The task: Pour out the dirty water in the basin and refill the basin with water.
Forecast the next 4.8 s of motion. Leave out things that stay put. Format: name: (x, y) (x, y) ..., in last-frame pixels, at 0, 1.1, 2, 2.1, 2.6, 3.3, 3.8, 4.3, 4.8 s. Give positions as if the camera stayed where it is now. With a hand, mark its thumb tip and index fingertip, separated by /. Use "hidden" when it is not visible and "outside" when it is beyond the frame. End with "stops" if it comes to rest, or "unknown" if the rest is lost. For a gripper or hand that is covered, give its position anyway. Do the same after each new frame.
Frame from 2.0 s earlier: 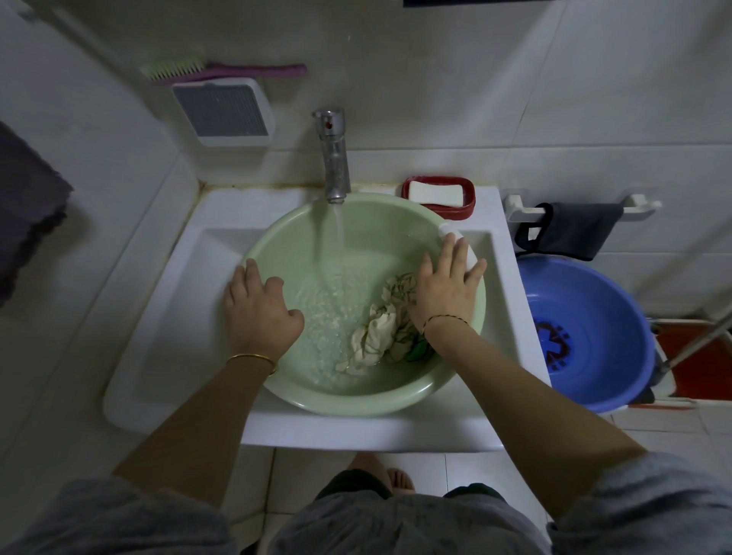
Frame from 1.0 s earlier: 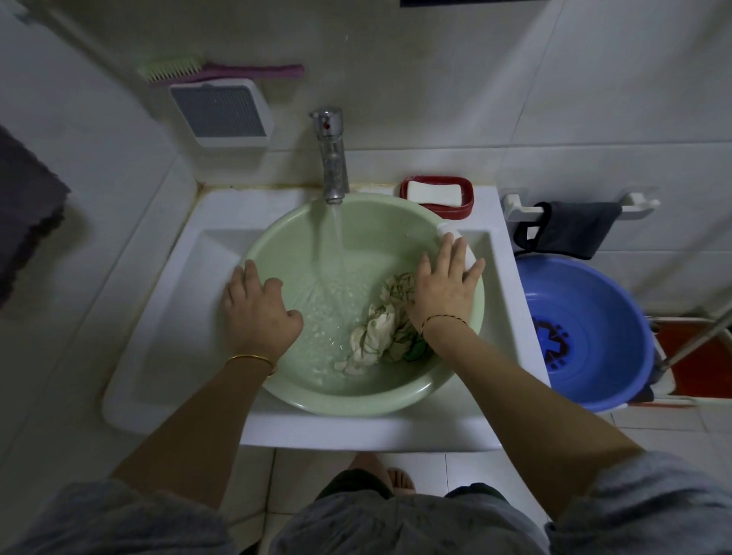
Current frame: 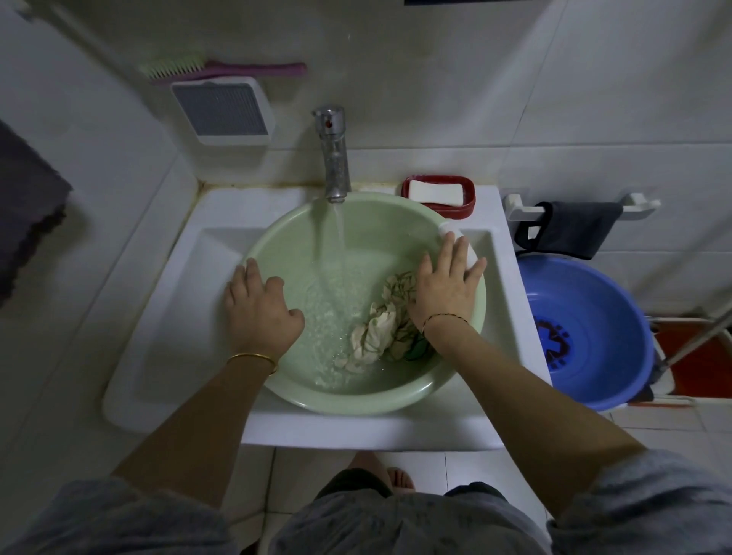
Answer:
left hand: (287, 320)/(274, 293) (285, 321)/(273, 294) (287, 322)/(273, 297) (286, 321)/(273, 295) (286, 319)/(273, 294) (283, 328)/(273, 297) (288, 295)/(286, 260) (301, 265)/(306, 235) (310, 178)/(307, 125)
right hand: (416, 288)/(428, 248) (414, 288)/(427, 246) (414, 289)/(427, 247) (414, 289)/(427, 248) (414, 290)/(426, 247) (405, 289)/(426, 252) (407, 266)/(402, 241) (395, 263)/(388, 245) (395, 271)/(384, 257)

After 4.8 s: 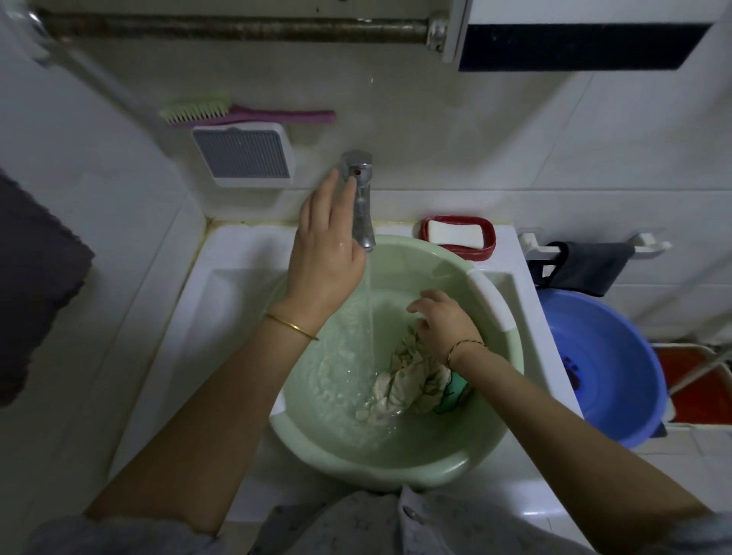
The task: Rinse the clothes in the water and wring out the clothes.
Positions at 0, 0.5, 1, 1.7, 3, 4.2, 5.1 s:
cream garment with green print: (416, 375) (416, 375) (413, 372) (400, 368) (374, 366) (386, 388) (398, 362)
left hand: (348, 235)/(345, 180) (359, 223)/(375, 166) (393, 319)/(400, 317) (371, 328)/(365, 336) (351, 293)/(368, 313) (352, 287)/(338, 270) (374, 350)/(374, 311)
right hand: (423, 320)/(409, 304) (442, 320)/(418, 301) (437, 357)/(422, 310) (388, 337)/(398, 339) (368, 343)/(371, 333) (399, 364)/(393, 335) (426, 302)/(424, 290)

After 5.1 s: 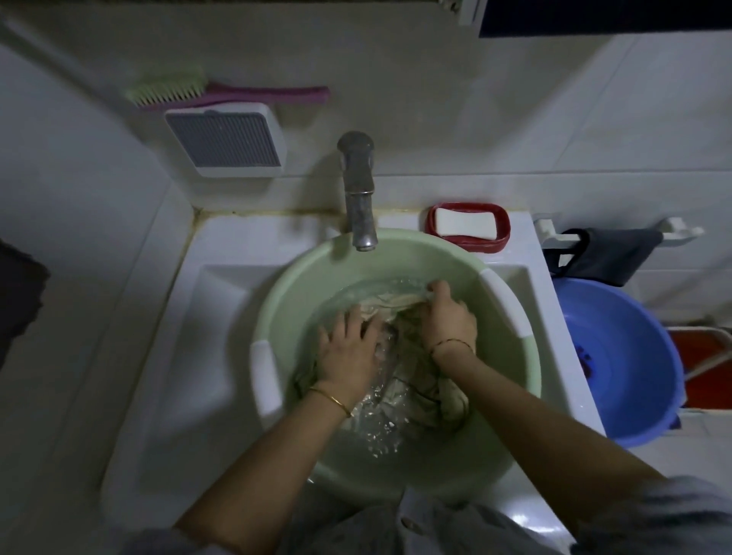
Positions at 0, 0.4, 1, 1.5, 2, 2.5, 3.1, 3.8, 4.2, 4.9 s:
cream garment with green print: (403, 366) (391, 370) (388, 371) (378, 365) (407, 349) (384, 339) (402, 333) (380, 325) (379, 340) (413, 352)
left hand: (378, 352)/(377, 310) (369, 349)/(372, 307) (383, 307)/(407, 319) (354, 353)/(359, 320) (405, 379)/(409, 305) (370, 287)/(375, 300) (378, 282)/(387, 297) (385, 258)/(399, 268) (391, 296)/(398, 265) (388, 291)/(388, 282)
right hand: (434, 301)/(431, 286) (422, 356)/(429, 330) (386, 291)/(394, 319) (385, 382)/(400, 335) (418, 300)/(396, 329) (395, 355)/(397, 323) (450, 274)/(433, 284) (426, 309)/(431, 284) (392, 298)/(397, 280) (452, 257)/(451, 271)

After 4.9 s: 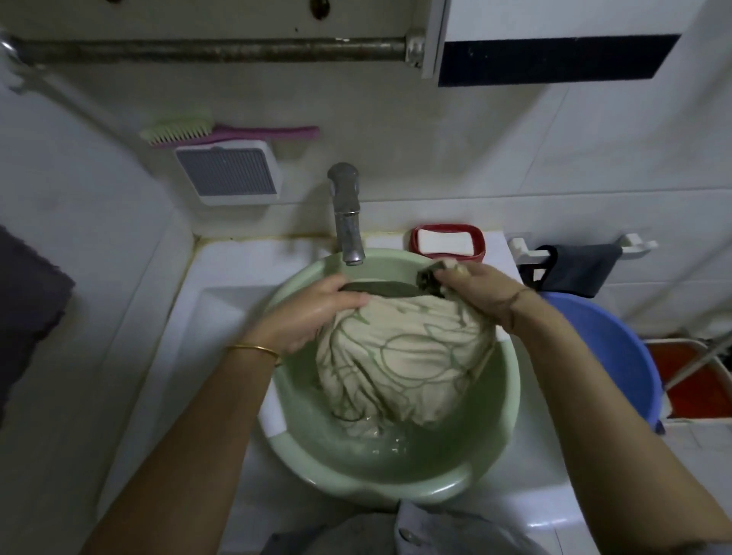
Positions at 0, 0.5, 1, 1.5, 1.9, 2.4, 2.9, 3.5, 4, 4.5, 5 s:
cream garment with green print: (400, 355) (384, 400) (380, 381) (386, 404) (384, 389) (386, 391) (384, 394) (393, 360) (394, 361) (386, 379) (386, 386)
left hand: (376, 298)/(376, 291) (367, 356)/(357, 336) (359, 305)/(382, 313) (371, 341)/(358, 316) (352, 322)/(362, 333) (365, 322)/(361, 334) (347, 344)/(346, 334) (355, 345)/(342, 330) (358, 369)/(348, 347) (363, 355)/(350, 324) (343, 305)/(370, 315)
right hand: (432, 267)/(432, 281) (385, 347)/(383, 318) (357, 311)/(361, 336) (373, 345)/(376, 318) (376, 327)/(376, 336) (391, 316)/(400, 313) (391, 336)/(394, 333) (390, 296)/(403, 305) (390, 301)/(385, 307) (371, 332)/(372, 305) (360, 322)/(368, 330)

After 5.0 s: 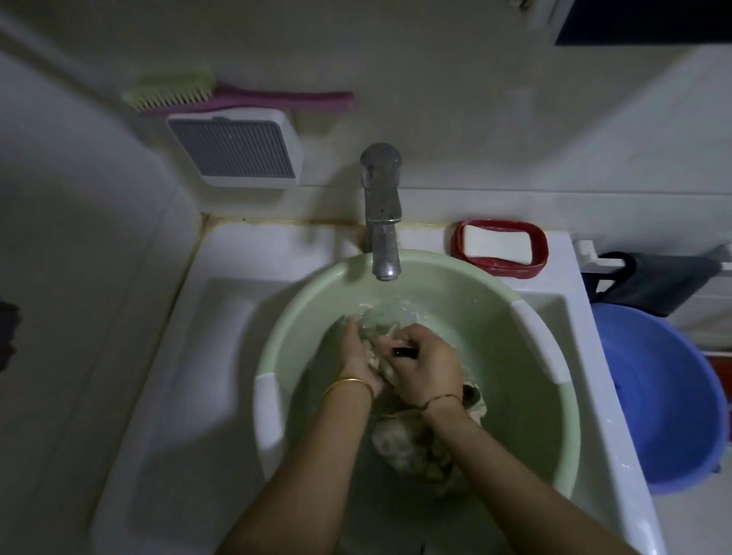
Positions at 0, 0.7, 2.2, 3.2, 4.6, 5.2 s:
cream garment with green print: (412, 418) (404, 435) (403, 405) (415, 391) (401, 410) (385, 386)
left hand: (367, 312)/(398, 326) (365, 367)/(357, 333) (359, 312)/(353, 285) (447, 362)/(444, 327) (412, 316)/(432, 345) (391, 306)/(396, 316)
right hand: (386, 339)/(395, 351) (385, 368)/(373, 326) (432, 344)/(439, 336) (451, 339)/(428, 327) (413, 320)/(407, 351) (424, 369)/(429, 371)

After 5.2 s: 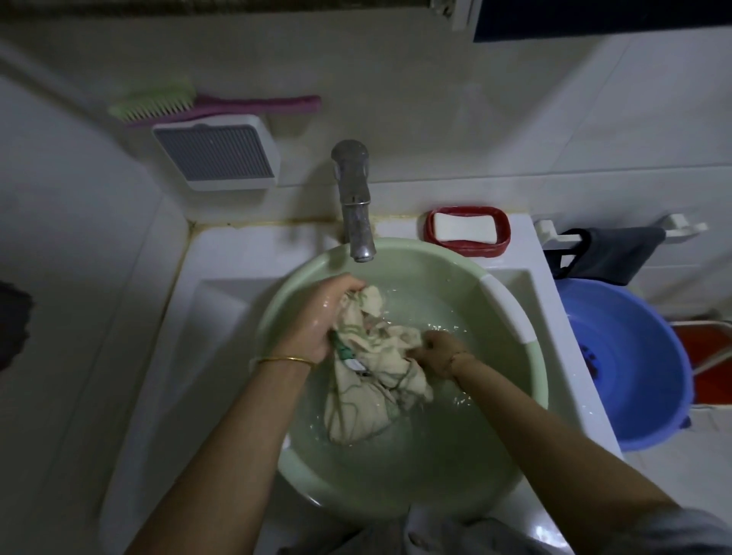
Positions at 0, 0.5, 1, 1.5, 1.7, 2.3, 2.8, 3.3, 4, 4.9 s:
cream garment with green print: (372, 364) (390, 348) (379, 345) (389, 332) (391, 341) (388, 329) (387, 333) (381, 335) (392, 350) (383, 340)
left hand: (370, 285)/(374, 293) (353, 361)/(354, 333) (373, 356)/(377, 342) (295, 296)/(293, 295) (324, 326)/(319, 330) (378, 328)/(379, 333) (325, 288)/(316, 302) (370, 376)/(367, 356) (348, 326)/(356, 330) (387, 332)/(399, 344)
right hand: (409, 349)/(414, 351) (447, 299)/(439, 313) (412, 378)/(413, 362) (466, 292)/(466, 299) (450, 305)/(456, 301) (437, 299)/(433, 293) (449, 306)/(445, 297) (423, 374)/(421, 358) (441, 329)/(451, 332) (409, 341)/(423, 340)

